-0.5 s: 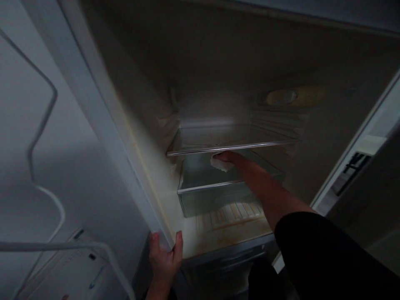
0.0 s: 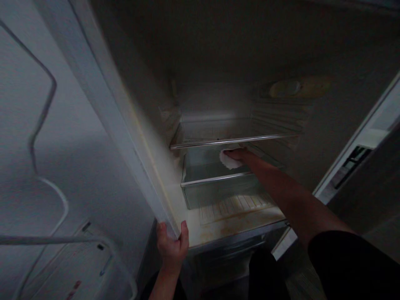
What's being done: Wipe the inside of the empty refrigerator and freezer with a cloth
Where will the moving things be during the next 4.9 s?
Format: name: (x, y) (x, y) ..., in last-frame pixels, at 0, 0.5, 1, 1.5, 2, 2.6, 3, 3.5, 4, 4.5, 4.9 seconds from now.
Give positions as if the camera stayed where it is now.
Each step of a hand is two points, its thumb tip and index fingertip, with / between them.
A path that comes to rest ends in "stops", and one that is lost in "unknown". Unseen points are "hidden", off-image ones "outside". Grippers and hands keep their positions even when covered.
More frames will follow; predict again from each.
white cloth: hidden (213, 177) (253, 165) (237, 172) (199, 185) (198, 181) (192, 176) (194, 182) (199, 182) (252, 166) (260, 171)
left hand: (184, 224)/(170, 220) (184, 223)/(167, 217) (184, 223)/(167, 219) (184, 223)/(167, 220) (184, 222)/(163, 221) (183, 223)/(159, 224) (183, 223)/(162, 222) (183, 223)/(162, 223) (184, 223)/(159, 223) (185, 223)/(160, 221) (187, 222)/(164, 215)

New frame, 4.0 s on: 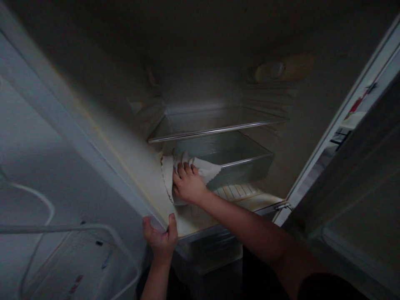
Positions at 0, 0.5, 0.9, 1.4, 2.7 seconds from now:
white cloth: (186, 176) (241, 156) (249, 160) (194, 175) (233, 189)
left hand: (174, 215)/(147, 218) (175, 216)/(149, 216) (176, 214)/(152, 210) (176, 215)/(152, 211) (176, 216)/(147, 215)
right hand: (171, 186)/(172, 170) (237, 151)/(243, 146) (256, 155)/(253, 152) (189, 192)/(186, 174) (215, 198)/(219, 201)

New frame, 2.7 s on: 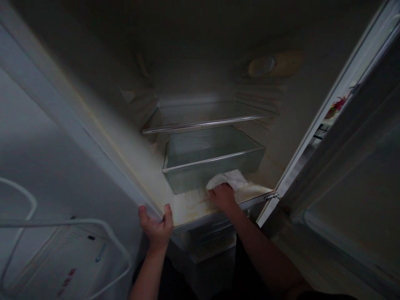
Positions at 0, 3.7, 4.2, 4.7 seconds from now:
white cloth: (226, 181) hidden hidden (247, 161)
clear greenish crisper drawer: (211, 164) hidden hidden (217, 192)
left hand: (170, 206)/(142, 206) (157, 222)/(137, 201) (166, 213)/(157, 205) (169, 216)/(162, 207)

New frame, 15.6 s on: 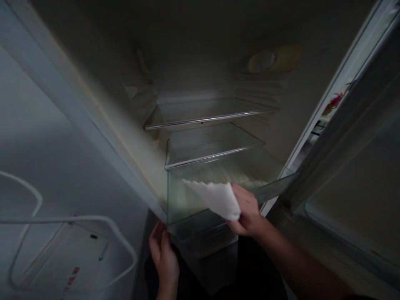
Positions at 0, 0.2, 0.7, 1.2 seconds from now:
white cloth: (219, 198) (245, 213) (247, 201) (228, 177)
clear greenish crisper drawer: (219, 182) (219, 182) (219, 180) (215, 161)
left hand: (165, 233)/(161, 224) (183, 257)/(168, 251) (217, 228)/(212, 211) (216, 195)/(203, 180)
right hand: (226, 214)/(228, 217) (251, 223)/(247, 219) (249, 210)/(244, 200) (235, 183)/(229, 174)

